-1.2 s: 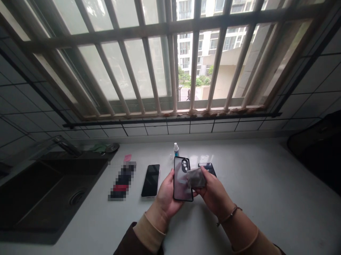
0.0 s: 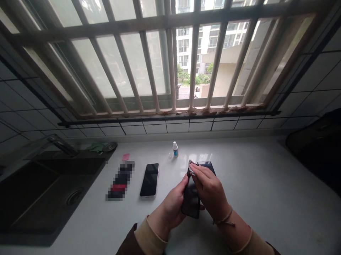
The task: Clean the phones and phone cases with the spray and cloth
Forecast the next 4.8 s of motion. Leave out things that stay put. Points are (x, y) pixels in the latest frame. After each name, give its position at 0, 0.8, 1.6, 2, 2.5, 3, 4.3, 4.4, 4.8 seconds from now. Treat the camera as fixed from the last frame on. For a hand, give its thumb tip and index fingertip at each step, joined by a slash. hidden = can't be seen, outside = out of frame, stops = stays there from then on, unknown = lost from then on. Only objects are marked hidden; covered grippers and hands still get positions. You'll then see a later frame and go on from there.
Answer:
translucent black-rimmed phone case: (191, 194) (178, 177) (184, 186) (178, 179) (178, 184) (181, 188) (180, 176) (186, 180) (196, 186)
gray cleaning cloth: (192, 169) (179, 190) (183, 176) (177, 192) (182, 200) (202, 171) (196, 173) (199, 170) (197, 176)
left hand: (188, 176)/(200, 177) (172, 167)/(184, 167) (182, 171)/(193, 168) (175, 169)/(189, 173) (178, 171)/(188, 176) (178, 171)/(193, 177) (178, 169)/(181, 164) (186, 177)/(185, 167) (201, 192)/(195, 171)
right hand: (195, 175)/(187, 166) (186, 185)/(177, 189) (186, 183)/(176, 173) (179, 203)/(169, 196) (186, 212)/(177, 215) (204, 168)/(197, 166) (201, 170)/(191, 169) (205, 167)/(196, 164) (197, 175)/(188, 169)

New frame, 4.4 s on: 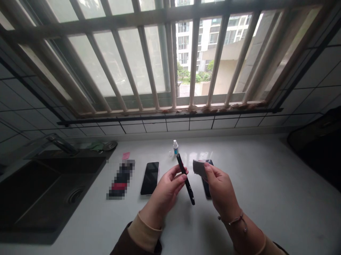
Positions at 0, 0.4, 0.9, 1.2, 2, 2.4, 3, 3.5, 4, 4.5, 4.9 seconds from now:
translucent black-rimmed phone case: (186, 179) (195, 185) (183, 172) (178, 170) (179, 171) (185, 188) (190, 202) (191, 195) (190, 201) (179, 182) (176, 186)
gray cleaning cloth: (199, 169) (197, 175) (184, 171) (185, 174) (191, 179) (204, 168) (196, 169) (187, 177) (183, 190) (181, 210) (201, 177)
left hand: (186, 176)/(185, 166) (201, 190)/(195, 169) (189, 183)/(184, 164) (181, 176)/(173, 159) (178, 171)/(174, 160) (184, 180)/(190, 172) (196, 190)/(200, 191) (182, 170)/(196, 180) (183, 172)/(191, 179) (169, 164)/(181, 171) (167, 164)/(184, 168)
right hand: (205, 166)/(196, 163) (197, 174)/(188, 168) (191, 181)/(182, 170) (190, 179)/(182, 172) (197, 174)/(190, 181) (212, 162)/(202, 162) (204, 172)/(194, 167) (195, 183)/(185, 176) (190, 195)/(179, 189) (185, 215)/(176, 217) (209, 168)/(199, 170)

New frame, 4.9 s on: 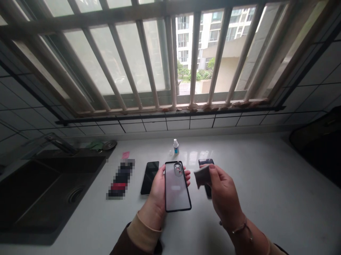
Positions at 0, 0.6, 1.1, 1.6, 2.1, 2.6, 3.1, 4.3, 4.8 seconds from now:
translucent black-rimmed phone case: (177, 186) (178, 190) (167, 179) (153, 177) (157, 176) (179, 187) (182, 183) (174, 179) (174, 179)
gray cleaning cloth: (202, 177) (190, 174) (188, 185) (181, 184) (175, 224) (182, 193) (184, 189) (205, 175) (205, 175)
left hand: (167, 164)/(184, 168) (174, 168)/(184, 169) (150, 162)/(166, 158) (134, 167)/(147, 162) (145, 163)/(155, 160) (176, 169)/(177, 170) (175, 180)/(176, 179) (212, 204)/(208, 184) (209, 199)/(208, 184)
right hand: (210, 167)/(200, 170) (194, 178)/(186, 169) (193, 185)/(183, 180) (185, 188)/(177, 176) (180, 211)/(167, 215) (185, 179)/(182, 190) (186, 178)/(181, 183) (211, 170)/(210, 173) (208, 168)/(207, 172)

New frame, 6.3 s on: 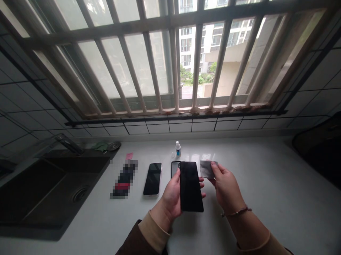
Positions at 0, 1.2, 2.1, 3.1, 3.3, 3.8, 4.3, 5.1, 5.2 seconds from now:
gray cleaning cloth: (208, 169) (179, 192) (193, 170) (192, 183) (202, 166) (183, 187) (181, 198) (179, 192) (181, 191)
black smartphone with dark frame: (191, 186) (178, 177) (190, 194) (180, 181) (187, 189) (180, 182) (175, 180) stops
left hand: (180, 168)/(197, 172) (168, 165)/(183, 167) (185, 172)/(197, 176) (170, 165)/(185, 166) (177, 167)/(195, 173) (174, 166)/(189, 168) (166, 165)/(180, 166) (167, 166)/(180, 170) (167, 166)/(180, 169)
right hand: (212, 161)/(206, 162) (186, 206)/(169, 198) (198, 175)/(191, 167) (198, 180)/(190, 180) (206, 169)/(200, 164) (188, 195)/(177, 190) (189, 199)/(179, 198) (186, 208)/(172, 201) (188, 206)/(173, 200)

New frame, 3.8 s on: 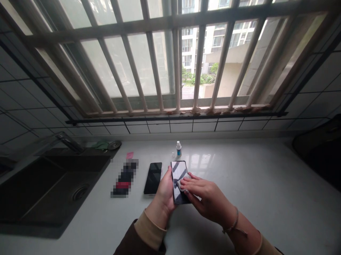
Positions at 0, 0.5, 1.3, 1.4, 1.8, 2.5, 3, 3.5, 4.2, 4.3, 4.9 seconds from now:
gray cleaning cloth: (184, 186) (182, 197) (180, 191) (182, 191) (185, 189) (195, 179) (191, 179) (179, 197) (189, 178) (183, 186) (169, 207)
black smartphone with dark frame: (181, 182) (176, 179) (175, 178) (175, 178) (173, 176) (174, 176) (173, 177) (172, 176) (173, 178) (172, 178) (174, 179)
left hand: (175, 165)/(190, 168) (167, 164)/(181, 165) (168, 166)/(181, 170) (168, 166)/(181, 168) (165, 164)/(177, 164) (163, 164)/(171, 167) (162, 167)/(170, 169) (158, 166)/(168, 169) (162, 167)/(174, 170) (162, 166)/(175, 170) (163, 166)/(179, 169)
right hand: (189, 194)/(178, 190) (190, 198)/(180, 198) (188, 207)/(174, 200) (189, 205)/(175, 199) (194, 194)/(183, 189) (200, 173)/(192, 168) (193, 184)/(188, 172) (186, 208)/(176, 192) (194, 189)/(188, 174) (189, 198)/(181, 182) (182, 216)/(169, 202)

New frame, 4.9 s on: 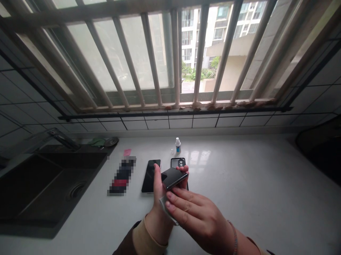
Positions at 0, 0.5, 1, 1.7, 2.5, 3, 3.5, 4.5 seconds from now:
gray cleaning cloth: (167, 209) (202, 184) (205, 168) (192, 197) (202, 181) (201, 187) (199, 177) (177, 206)
black smartphone with dark frame: (173, 178) (180, 184) (196, 186) (196, 179) (196, 195) (196, 197) (188, 203) (178, 182)
left hand: (161, 164)/(178, 167) (186, 170)/(190, 170) (210, 198)/(209, 184) (202, 196)/(203, 180) (205, 203)/(208, 178) (208, 204)/(210, 182) (192, 175)/(201, 191) (184, 169)/(185, 178)
right hand: (181, 218)/(167, 205) (212, 178)/(201, 174) (213, 171)/(205, 164) (203, 214)/(192, 204) (212, 193)/(203, 184) (210, 199)/(202, 189) (206, 185)/(200, 171) (183, 227)/(175, 219)

